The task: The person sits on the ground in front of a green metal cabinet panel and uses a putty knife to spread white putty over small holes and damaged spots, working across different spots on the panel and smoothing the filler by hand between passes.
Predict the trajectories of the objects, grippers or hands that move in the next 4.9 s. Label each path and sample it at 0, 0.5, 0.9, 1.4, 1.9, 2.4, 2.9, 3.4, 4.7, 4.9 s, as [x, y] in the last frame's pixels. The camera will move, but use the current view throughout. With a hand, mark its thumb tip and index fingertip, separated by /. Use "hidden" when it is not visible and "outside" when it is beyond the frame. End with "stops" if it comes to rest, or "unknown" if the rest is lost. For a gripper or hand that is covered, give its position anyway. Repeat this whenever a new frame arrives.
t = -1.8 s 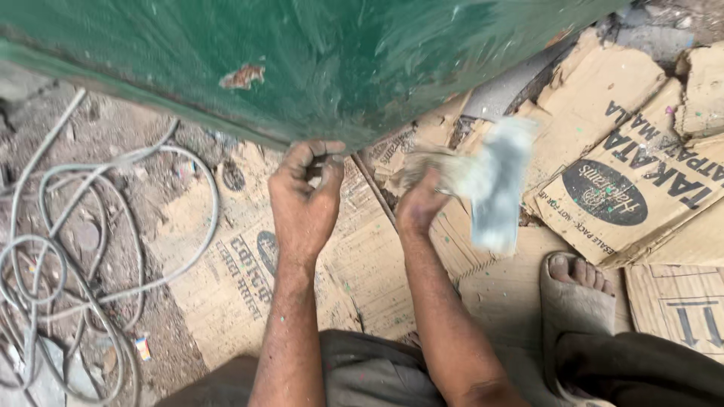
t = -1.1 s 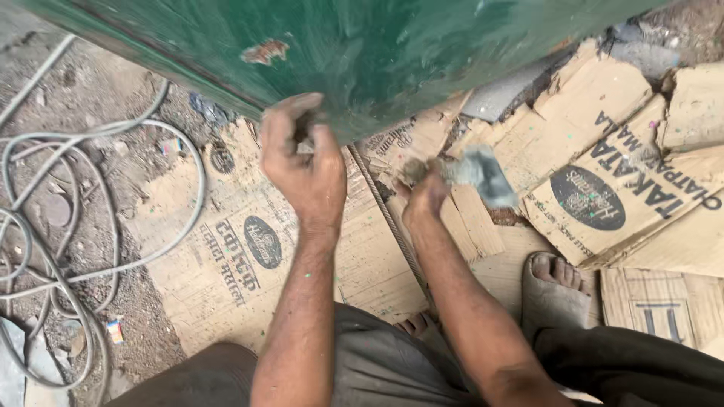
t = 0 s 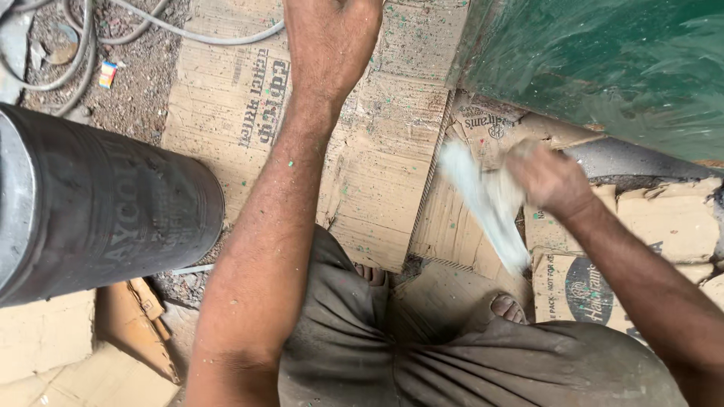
wide metal putty knife: [496, 203] [494, 219] [509, 145] [490, 186] [492, 195] [499, 181] [501, 170] [498, 131] [544, 164] [559, 122]
left hand: outside outside [455, 8]/outside [467, 17]/outside [475, 26]/outside [471, 23]/outside [476, 65]/[478, 34] [457, 71]/[463, 41] [506, 30]/[497, 20] [523, 22]/[506, 12]
right hand: [523, 157]/[515, 147] [515, 163]/[508, 150] [526, 165]/[525, 141] [522, 150]/[515, 143] [529, 162]/[517, 147] [531, 167]/[523, 138] [533, 171]/[521, 136] [521, 155]/[512, 135] [572, 156]/[593, 156] [574, 134]/[594, 119]

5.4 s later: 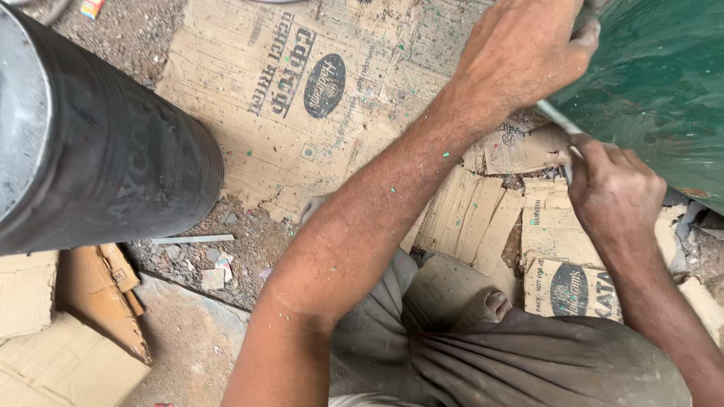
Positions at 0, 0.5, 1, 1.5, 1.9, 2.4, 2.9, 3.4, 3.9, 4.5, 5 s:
wide metal putty knife: [566, 125] [561, 136] [537, 130] [550, 147] [550, 144] [658, 242] [671, 222] [698, 318] [715, 269] outside outside
left hand: [586, 29]/[576, 15] [576, 54]/[577, 30] [556, 52]/[563, 32] [538, 68]/[540, 50] [547, 60]/[549, 43] [544, 101]/[547, 83] [570, 162]/[579, 142] [556, 195]/[560, 180] [559, 171]/[566, 152] outside outside
right hand: [570, 135]/[571, 133] [578, 166]/[576, 156] [563, 163]/[567, 157] [571, 166]/[567, 155] [572, 170]/[567, 160] [642, 266]/[649, 267] [631, 269]/[632, 259] [676, 279]/[682, 279] [697, 250]/[699, 264] outside outside

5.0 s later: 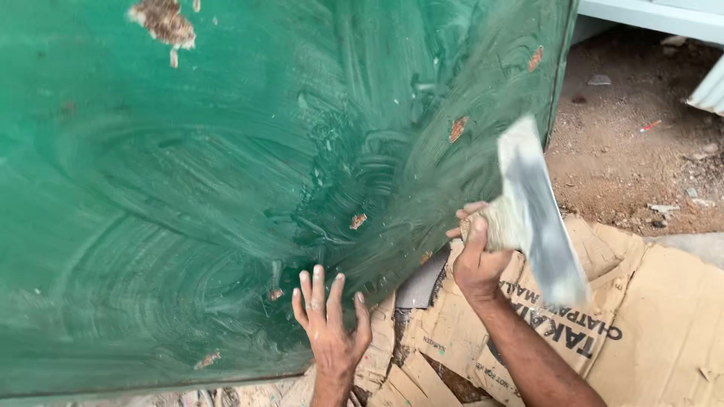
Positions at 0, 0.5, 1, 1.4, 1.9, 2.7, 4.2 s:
wide metal putty knife: [529, 217] [445, 229] [418, 235] [340, 241] [308, 304] [284, 336] [305, 269]
left hand: [355, 297]/[338, 275] [415, 279]/[413, 268] [419, 267]/[447, 253] [305, 338]/[304, 333] [266, 370]/[263, 365] outside/[256, 393] [285, 307]/[301, 295]
right hand: [479, 210]/[469, 199] [451, 270]/[446, 249] [458, 249]/[465, 231] [381, 249]/[377, 242] [322, 294]/[314, 278] [311, 325]/[307, 318] [334, 297]/[338, 272]

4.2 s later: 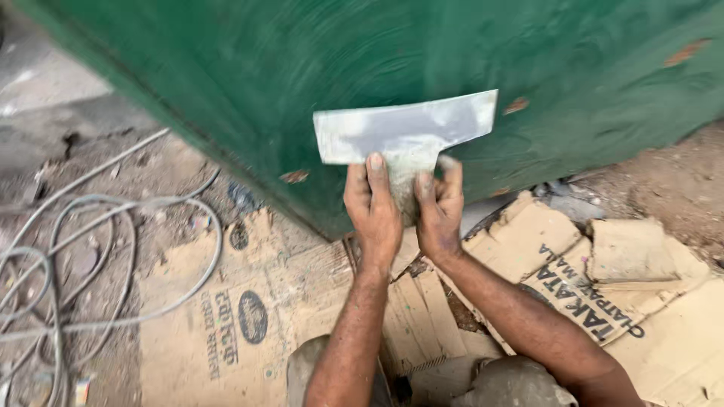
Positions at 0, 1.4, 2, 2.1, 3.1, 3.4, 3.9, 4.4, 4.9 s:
wide metal putty knife: [408, 141] [516, 155] [606, 136] [606, 135] outside outside [605, 163] outside outside
left hand: [377, 168]/[390, 166] [519, 161]/[516, 171] [579, 167]/[566, 153] [536, 176]/[524, 157] [444, 181]/[436, 163] [493, 171]/[483, 153] [599, 171]/[579, 189] [666, 96]/[670, 58] [655, 102]/[674, 54]
right hand: [425, 182]/[432, 162] [540, 178]/[558, 157] [586, 173]/[603, 151] [594, 164]/[614, 143] [702, 102]/outside outside [574, 218]/[607, 195] [722, 143]/[712, 146] outside/[723, 127]

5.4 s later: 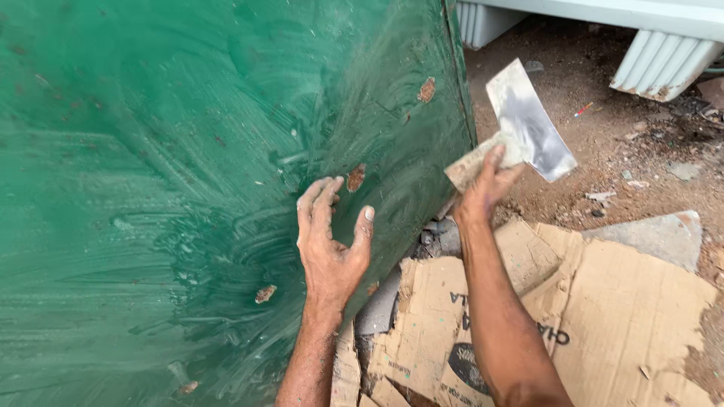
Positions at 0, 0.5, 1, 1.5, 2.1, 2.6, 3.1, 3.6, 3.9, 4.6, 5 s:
wide metal putty knife: [518, 133] [510, 144] [468, 105] [308, 80] [348, 51] [356, 42] [226, 186] [206, 211] [179, 193] outside [13, 404]
left hand: [369, 211]/[340, 178] [354, 228]/[321, 197] [271, 218]/[225, 194] [249, 238]/[187, 206] [219, 266]/[142, 242] [230, 254]/[181, 216] [187, 219]/[226, 232] [125, 208]/[169, 233] [103, 238]/[156, 243] outside/[108, 400] [74, 402]/[115, 356]
right hand: [471, 147]/[498, 136] [476, 143]/[479, 140] [402, 133]/[421, 100] [282, 103]/[279, 71] [285, 100]/[268, 72] [308, 124]/[307, 83] [242, 224]/[238, 187] [244, 218]/[234, 201] [218, 252]/[219, 216] outside/[56, 406] outside

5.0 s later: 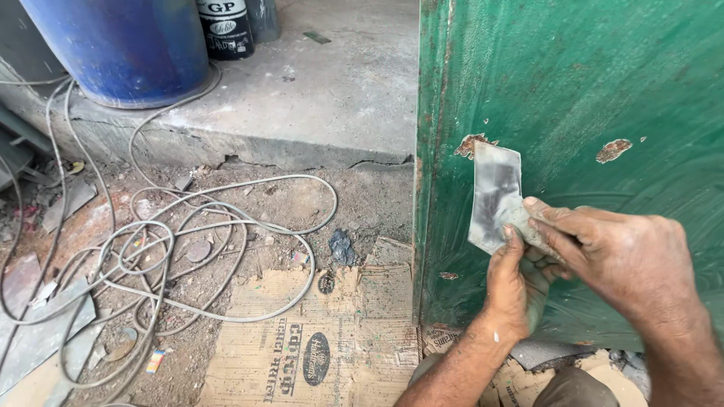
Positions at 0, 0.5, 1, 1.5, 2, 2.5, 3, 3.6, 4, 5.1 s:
wide metal putty knife: [503, 206] [534, 216] outside outside outside outside outside hidden outside outside
left hand: [505, 232]/[548, 237] [529, 245]/[549, 238] outside outside outside outside outside outside outside outside
right hand: [532, 236]/[532, 215] [572, 245]/[580, 222] outside outside outside outside outside outside outside outside

